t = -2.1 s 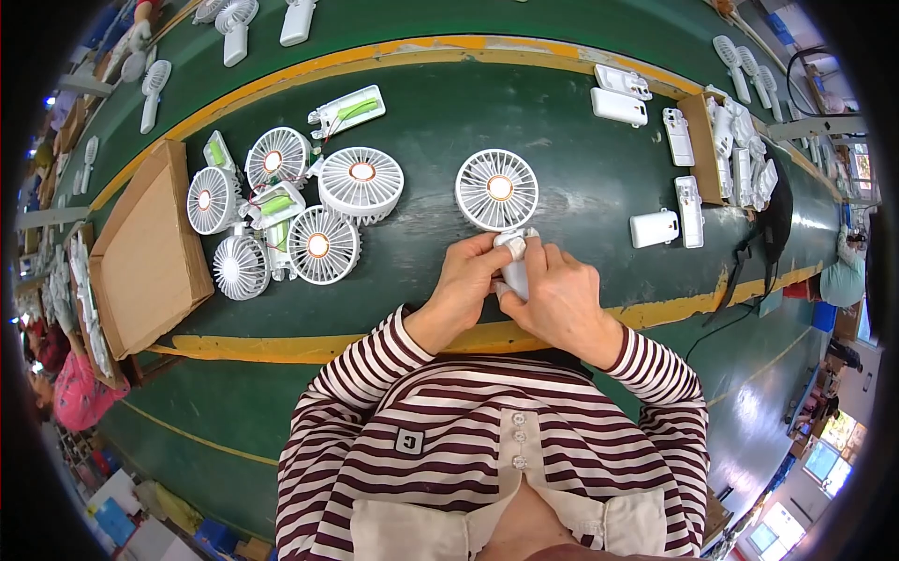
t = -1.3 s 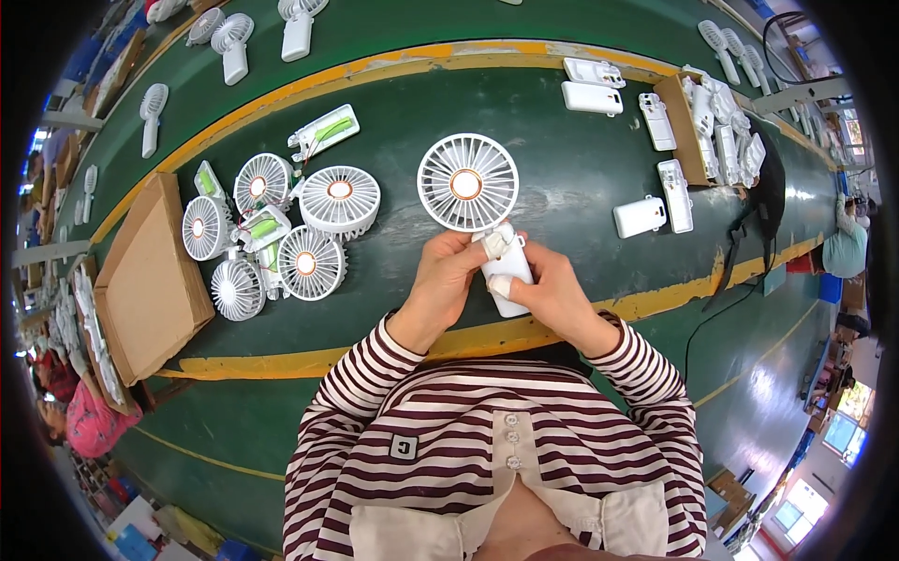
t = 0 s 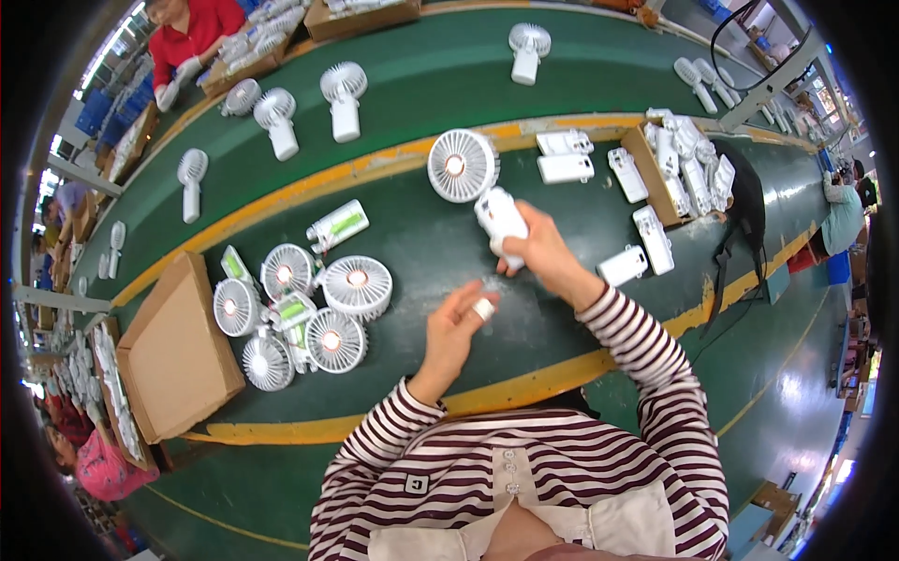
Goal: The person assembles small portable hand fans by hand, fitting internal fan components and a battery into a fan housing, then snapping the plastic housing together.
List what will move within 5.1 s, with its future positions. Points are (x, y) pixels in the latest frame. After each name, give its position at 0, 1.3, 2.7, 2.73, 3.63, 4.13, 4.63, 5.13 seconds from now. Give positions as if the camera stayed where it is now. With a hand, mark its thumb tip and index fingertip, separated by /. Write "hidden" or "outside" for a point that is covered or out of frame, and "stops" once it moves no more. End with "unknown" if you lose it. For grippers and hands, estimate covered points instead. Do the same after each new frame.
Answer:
white handheld fan: (478, 189) (644, 109) stops
round white fan head: (357, 286) (530, 284) (574, 253) (571, 253) (519, 273) (495, 249) (467, 247) (485, 258)
white handle housing with green battery: (292, 310) (292, 310) (462, 332) (461, 332) (494, 343) (483, 337) (462, 331) (475, 341)
left hand: (485, 309)/(481, 282) (510, 333)/(514, 324) (467, 322)/(485, 304) (468, 326)/(486, 308) (512, 324)/(514, 309) (490, 298)/(497, 298) (458, 280)/(473, 290) (476, 307)/(490, 302)
right hand: (500, 246)/(493, 220) (544, 316)/(536, 259) (596, 225)/(586, 196) (590, 225)/(581, 198) (516, 234)/(503, 232) (522, 228)/(513, 213) (504, 313)/(513, 289) (495, 316)/(495, 297)

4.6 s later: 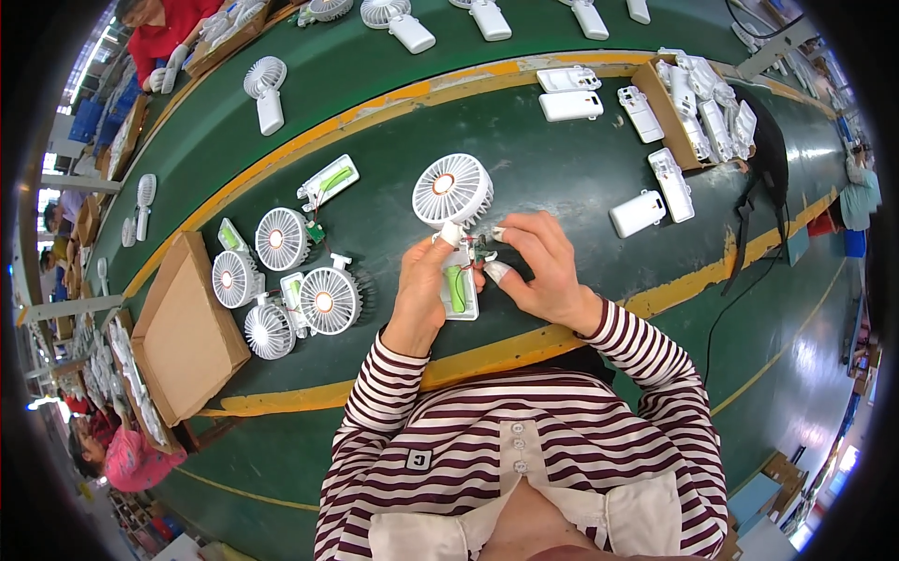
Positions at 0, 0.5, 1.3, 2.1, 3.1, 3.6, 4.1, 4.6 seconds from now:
round white fan head: (451, 192) (475, 203) (458, 188) (465, 199) (473, 201) (475, 206) (480, 210) (478, 213)
white handle housing with green battery: (458, 285) (473, 294) (484, 276) (485, 280) (495, 288) (499, 295) stops
left hand: (449, 230)/(468, 239) (473, 257)/(488, 251) (461, 237)/(482, 229) (455, 233)/(486, 224) (465, 242)/(487, 236) (491, 266)/(500, 257) stops
right hand: (502, 263)/(508, 236) (490, 267)/(488, 246) (503, 274)/(501, 268) (509, 238)/(498, 231) (510, 263)/(503, 254) (513, 273)/(513, 265) (518, 269)/(516, 264) (524, 273)/(512, 266)

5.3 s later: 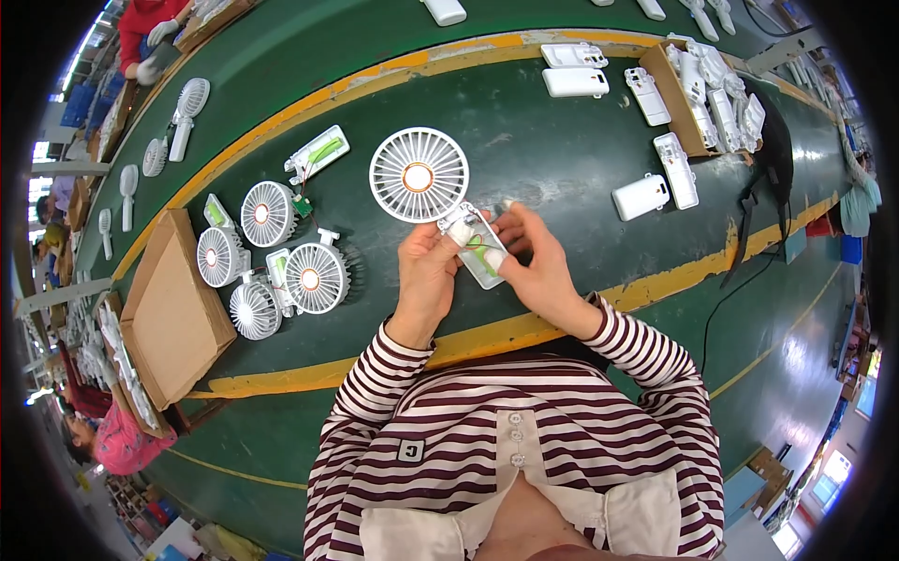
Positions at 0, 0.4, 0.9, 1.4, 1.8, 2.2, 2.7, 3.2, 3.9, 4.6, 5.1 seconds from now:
round white fan head: (419, 174) (406, 173) (444, 186) (444, 194) (443, 192) (449, 200) (444, 201) (451, 204) (446, 201) stops
white handle housing with green battery: (478, 247) (464, 243) (478, 270) (475, 277) (478, 275) (487, 282) (487, 281) (496, 283) (488, 285) (478, 278) (481, 281)
white plastic handle cover: (573, 55) (573, 55) (573, 55) (565, 75) (561, 141) (559, 165) (550, 202) (550, 201) (505, 274) (483, 272) (487, 274)
white plastic handle cover: (575, 81) (575, 81) (575, 81) (563, 101) (582, 156) (594, 161) stops
left hand: (462, 225)/(469, 206) (444, 220)/(457, 204) (462, 241)/(475, 233) (465, 245)/(477, 239) (462, 243)/(481, 234) (473, 252)/(488, 246) (474, 255)/(488, 246) (482, 256)/(496, 250) (454, 234)/(484, 238) (453, 229)/(484, 234) (479, 239)/(492, 240)
right hand: (491, 261)/(503, 210) (489, 301)/(482, 261) (515, 248)/(498, 215) (529, 86)/(549, 59) (561, 201)/(544, 172) (581, 193)/(578, 164) (552, 242)/(574, 207) (562, 232)/(573, 192) (525, 301)/(527, 246) (503, 299)/(504, 252) (495, 301)/(503, 258)

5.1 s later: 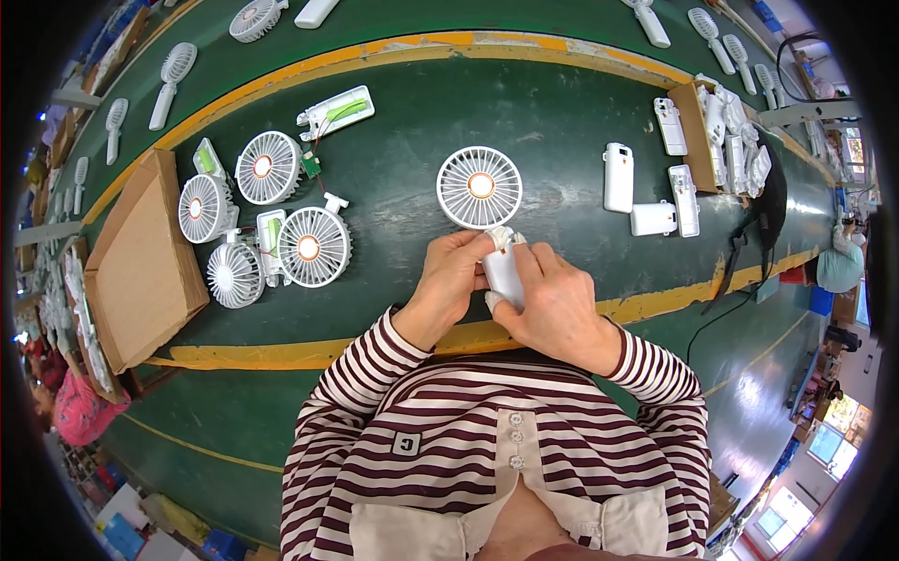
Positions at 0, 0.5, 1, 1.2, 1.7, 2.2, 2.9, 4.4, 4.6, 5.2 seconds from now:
round white fan head: (479, 187) (460, 176) (452, 180) (453, 179) (452, 167) outside outside outside hidden hidden
white handle housing with green battery: (496, 276) (498, 273) (498, 273) (498, 273) (499, 255) (562, 23) (590, 19) stops
white plastic handle cover: (504, 271) (504, 269) (504, 269) (503, 269) (505, 251) (562, 23) (591, 17) stops
round white fan head: (254, 18) (254, 18) (254, 18) (254, 18) (254, 18) (254, 18) outside (537, 275) (555, 272) (606, 197)
white handle housing with green battery: outside outside outside outside outside outside outside (492, 155) (474, 167) (520, 267)
left hand: (496, 233)/(506, 237) (492, 229)/(507, 223) (496, 237)/(508, 222) (502, 250)/(510, 223) (507, 235)/(511, 207) (474, 263)/(480, 242) (480, 272)/(486, 256) (457, 171)/(473, 127) (456, 181)/(450, 136) (495, 258)/(501, 238)
right hand: (506, 298)/(521, 256) (512, 284)/(523, 261) (497, 275)/(489, 256) (498, 276)/(489, 256) (505, 264)/(497, 243) (565, 38)/(576, 14) outside (535, 303)/(570, 243) (555, 294)/(590, 235) (585, 144)/(563, 137)

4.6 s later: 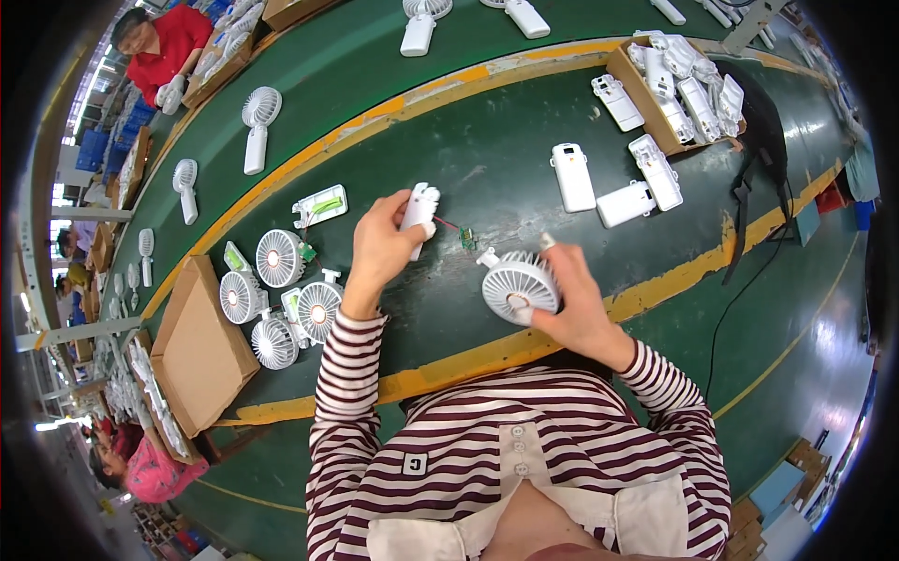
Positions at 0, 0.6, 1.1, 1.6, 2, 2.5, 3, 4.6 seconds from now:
round white fan head: (520, 288) (487, 218) (460, 238) (444, 216) (458, 221) (418, 202) (427, 209) (435, 213)
white handle housing with green battery: (419, 219) (441, 298) (435, 316) (437, 303) (442, 306) (441, 288) (454, 293) (458, 295)
left hand: (421, 231)/(408, 194) (465, 289)/(471, 269) (465, 285)/(484, 277) (449, 261)/(464, 264) (458, 263)/(474, 266) (431, 249)/(455, 244) (436, 251)/(459, 244) (440, 250)/(462, 247)
right hand: (528, 308)/(543, 244) (502, 164)/(486, 164) (449, 197)/(449, 205) (477, 269)/(463, 255) (495, 292)/(492, 284) (483, 286)/(471, 274) (481, 273)/(474, 267) (490, 266)/(479, 258)

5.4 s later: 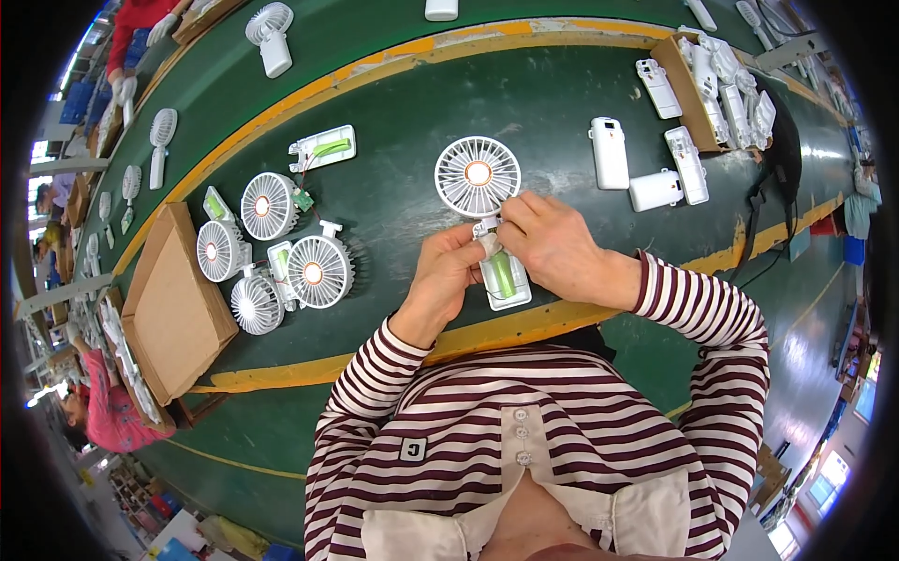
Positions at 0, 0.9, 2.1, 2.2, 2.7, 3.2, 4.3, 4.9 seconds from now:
white plastic handle cover: (608, 153) (608, 153) (608, 153) (608, 153) (608, 153) (608, 153) (609, 148) (591, 168)
round white fan head: (478, 175) (475, 173) (482, 177) (481, 180) (485, 177) (433, 159) (455, 178) (460, 176)
white handle housing with green battery: (503, 269) (499, 269) (501, 273) (504, 275) (506, 272) (484, 222) (505, 255) (509, 254)
left hand: (489, 240)/(501, 231) (487, 238)/(498, 228) (490, 249)/(502, 233) (488, 248)/(502, 235) (497, 233)/(507, 236) (475, 213)/(482, 196) (484, 234)/(497, 221) (486, 230)/(502, 219)
right hand: (519, 251)/(519, 240) (515, 245)/(516, 234) (519, 246)/(521, 235) (520, 247)/(521, 236) (525, 243)/(522, 235) (494, 265)/(497, 241) (597, 170)/(620, 139) (595, 186)/(609, 148)

